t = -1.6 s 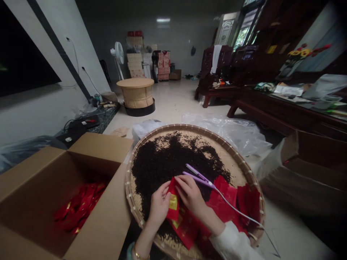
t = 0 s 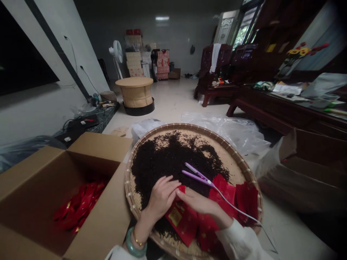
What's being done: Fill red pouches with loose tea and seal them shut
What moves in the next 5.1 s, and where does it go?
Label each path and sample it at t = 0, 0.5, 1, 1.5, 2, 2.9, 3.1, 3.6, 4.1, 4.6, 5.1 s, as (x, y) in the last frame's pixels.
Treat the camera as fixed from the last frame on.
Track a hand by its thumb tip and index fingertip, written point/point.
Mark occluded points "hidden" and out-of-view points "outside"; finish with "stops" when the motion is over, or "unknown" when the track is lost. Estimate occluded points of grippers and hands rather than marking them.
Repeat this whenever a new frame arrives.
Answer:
red pouch with gold label: (178, 193) (174, 187) (169, 189) (155, 180) (154, 179) (159, 176) (160, 175) (157, 176) (157, 178) (163, 180) (164, 180)
handful of dark tea leaves: hidden hidden hidden hidden hidden (174, 161) (169, 163) (162, 169) hidden hidden hidden
left hand: (175, 192)/(182, 186) (168, 190)/(174, 176) (169, 190)/(170, 178) (160, 181)/(155, 171) (159, 180)/(153, 171) (162, 178)/(157, 168) (162, 177)/(157, 168) (162, 177)/(155, 168) (163, 178)/(154, 167) (169, 187)/(166, 176) (169, 192)/(167, 181)

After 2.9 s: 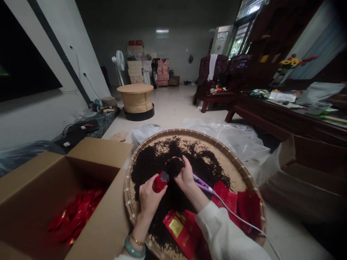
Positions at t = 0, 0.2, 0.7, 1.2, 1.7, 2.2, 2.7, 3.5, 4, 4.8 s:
red pouch with gold label: (160, 183) (160, 181) (158, 183) (158, 185) (164, 187) (165, 187) (166, 194) (169, 197) stops
handful of dark tea leaves: (175, 167) (170, 170) (164, 175) hidden hidden hidden hidden hidden hidden hidden
left hand: (163, 184)/(158, 175) (163, 184)/(158, 174) (163, 184)/(156, 174) (164, 185)/(155, 174) (170, 195)/(167, 183) (170, 199)/(168, 187) (173, 203)/(172, 187) (176, 200)/(174, 192) (173, 191)/(175, 188) (174, 208)/(174, 193)
right hand: (181, 155)/(174, 159) (180, 155)/(169, 159) (175, 163)/(164, 163) (164, 187)/(160, 185) (171, 178)/(170, 181) (168, 180)/(170, 180) (167, 189)/(167, 194) (171, 185)/(177, 192) (171, 185)/(174, 190) (176, 204)/(170, 201)

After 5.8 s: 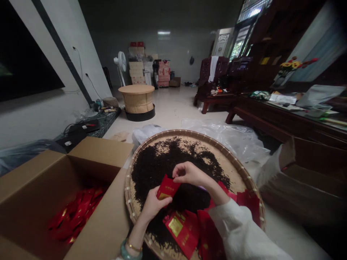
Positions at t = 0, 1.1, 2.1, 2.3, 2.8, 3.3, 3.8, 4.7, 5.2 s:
red pouch with gold label: (168, 190) (168, 193) (166, 189) (167, 191) (169, 197) (169, 197) (169, 195) (170, 199) (170, 199)
purple heat sealer: (202, 188) (202, 188) (202, 188) (202, 188) (202, 188) (202, 188) (202, 188) (201, 182) (196, 175)
left hand: (173, 199)/(170, 190) (176, 204)/(172, 194) (174, 195)/(170, 188) (174, 197)/(172, 190) (175, 193)/(174, 191) (170, 186)/(173, 185) (165, 184)/(163, 185) (177, 192)/(174, 187) (178, 193)/(174, 188)
right hand: (174, 181)/(174, 179) (172, 197)/(172, 194) (166, 185)/(164, 177) (167, 188)/(171, 188) (170, 187)/(172, 189) (168, 184)/(167, 175) (170, 183)/(174, 186) (183, 177)/(183, 170) (189, 176)/(188, 168)

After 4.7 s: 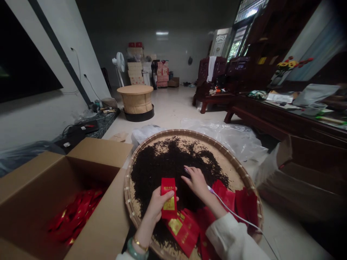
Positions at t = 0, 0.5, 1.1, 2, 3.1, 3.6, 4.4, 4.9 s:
red pouch with gold label: (169, 198) (169, 198) (174, 205) (173, 203) (172, 202) (173, 205) stops
purple heat sealer: (200, 181) (194, 174) (182, 184) (180, 183) (181, 186) stops
left hand: (176, 191)/(173, 186) (177, 192)/(173, 187) (176, 189)/(180, 192) (170, 184)/(180, 193) (172, 183)/(175, 181) (183, 200)/(179, 193) (173, 181)/(176, 179) (173, 181)/(176, 179)
right hand: (181, 177)/(181, 169) (187, 175)/(187, 168) (173, 184)/(171, 183) (173, 183)/(171, 182) (172, 187)/(170, 184) (174, 187)/(171, 183) (173, 187)/(168, 181) (173, 187)/(168, 182)

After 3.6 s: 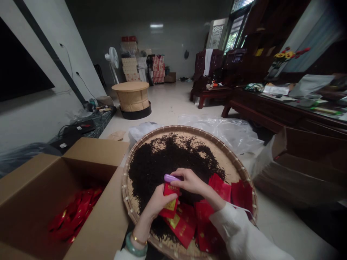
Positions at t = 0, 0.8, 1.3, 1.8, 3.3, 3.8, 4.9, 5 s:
red pouch with gold label: (170, 200) (170, 202) (170, 202) (169, 201) (167, 197) (168, 197) (77, 193) hidden
purple heat sealer: (177, 181) (179, 182) (178, 182) (178, 181) (178, 176) (198, 176) (193, 176) (193, 176)
left hand: (180, 195)/(176, 188) (170, 177)/(173, 175) (169, 177)/(173, 175) (169, 176)/(173, 175) (174, 186)/(171, 175) (168, 177)/(170, 185) (142, 175)/(139, 170) (148, 178)/(144, 171)
right hand: (170, 183)/(168, 179) (170, 183)/(165, 177) (170, 183)/(164, 178) (169, 183)/(164, 178) (172, 178)/(170, 171) (169, 180)/(173, 180) (190, 177)/(187, 166) (191, 178)/(188, 167)

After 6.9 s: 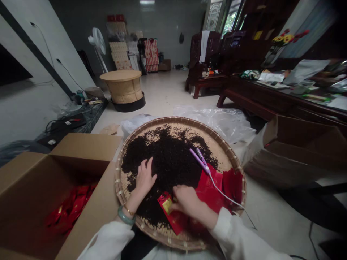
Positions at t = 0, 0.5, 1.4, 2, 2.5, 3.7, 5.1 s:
red pouch with gold label: (171, 210) (169, 186) (166, 187) (165, 187) (167, 185) (155, 174) (153, 176)
left hand: (153, 173)/(153, 158) (166, 186)/(168, 193) (166, 184)/(170, 183) (164, 181)/(168, 186) (164, 183)/(170, 175) (159, 177)/(155, 165) (159, 179)/(151, 164)
right hand: (172, 209)/(175, 196) (173, 176)/(168, 169) (170, 181)/(169, 186) (172, 187)/(173, 196) (162, 186)/(159, 191) (171, 172)/(165, 162) (158, 173)/(153, 172)

